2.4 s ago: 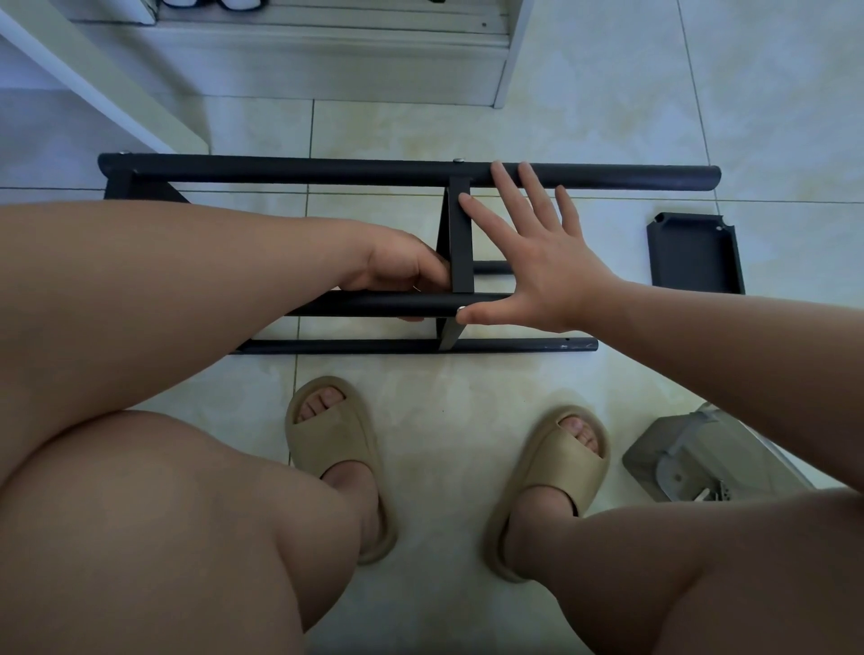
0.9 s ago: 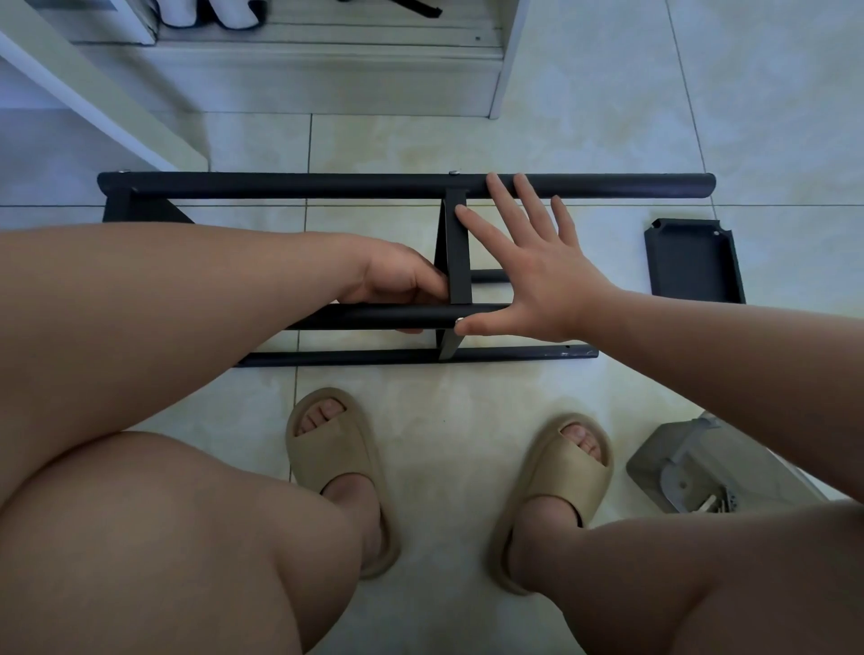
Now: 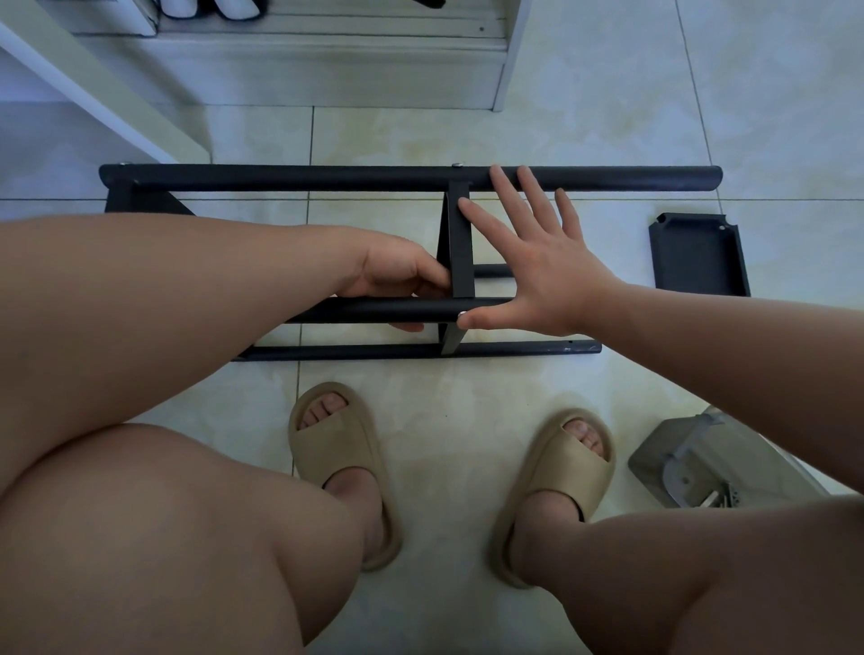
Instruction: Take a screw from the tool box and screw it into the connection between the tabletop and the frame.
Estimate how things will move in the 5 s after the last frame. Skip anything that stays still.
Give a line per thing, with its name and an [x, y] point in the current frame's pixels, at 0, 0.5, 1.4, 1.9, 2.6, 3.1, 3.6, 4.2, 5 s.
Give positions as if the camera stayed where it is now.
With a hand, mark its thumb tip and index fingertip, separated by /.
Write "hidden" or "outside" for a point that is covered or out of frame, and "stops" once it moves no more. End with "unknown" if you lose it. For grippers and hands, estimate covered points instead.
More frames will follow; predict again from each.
black metal table frame: [456, 261] [456, 261] [456, 261] [457, 261] [456, 261] [456, 260] [457, 260] [451, 286] [470, 284]
silver screw: [462, 315] [462, 313] [462, 315] [462, 315] [461, 315] [461, 314] [461, 315] [466, 306] [489, 175]
left hand: [452, 297]/[464, 309] [449, 297]/[468, 297] [456, 300]/[464, 309] [455, 302]/[462, 311] [447, 299]/[465, 299] [446, 301]/[463, 304] [442, 301]/[464, 301] [411, 324]/[380, 321] [414, 180]/[415, 160]
right hand: [456, 317]/[465, 198] [456, 317]/[465, 198] [455, 317]/[464, 199] [455, 317]/[464, 199] [457, 317]/[464, 198] [457, 317]/[463, 199] [459, 318]/[465, 199] [523, 336]/[533, 310] [560, 192]/[552, 167]

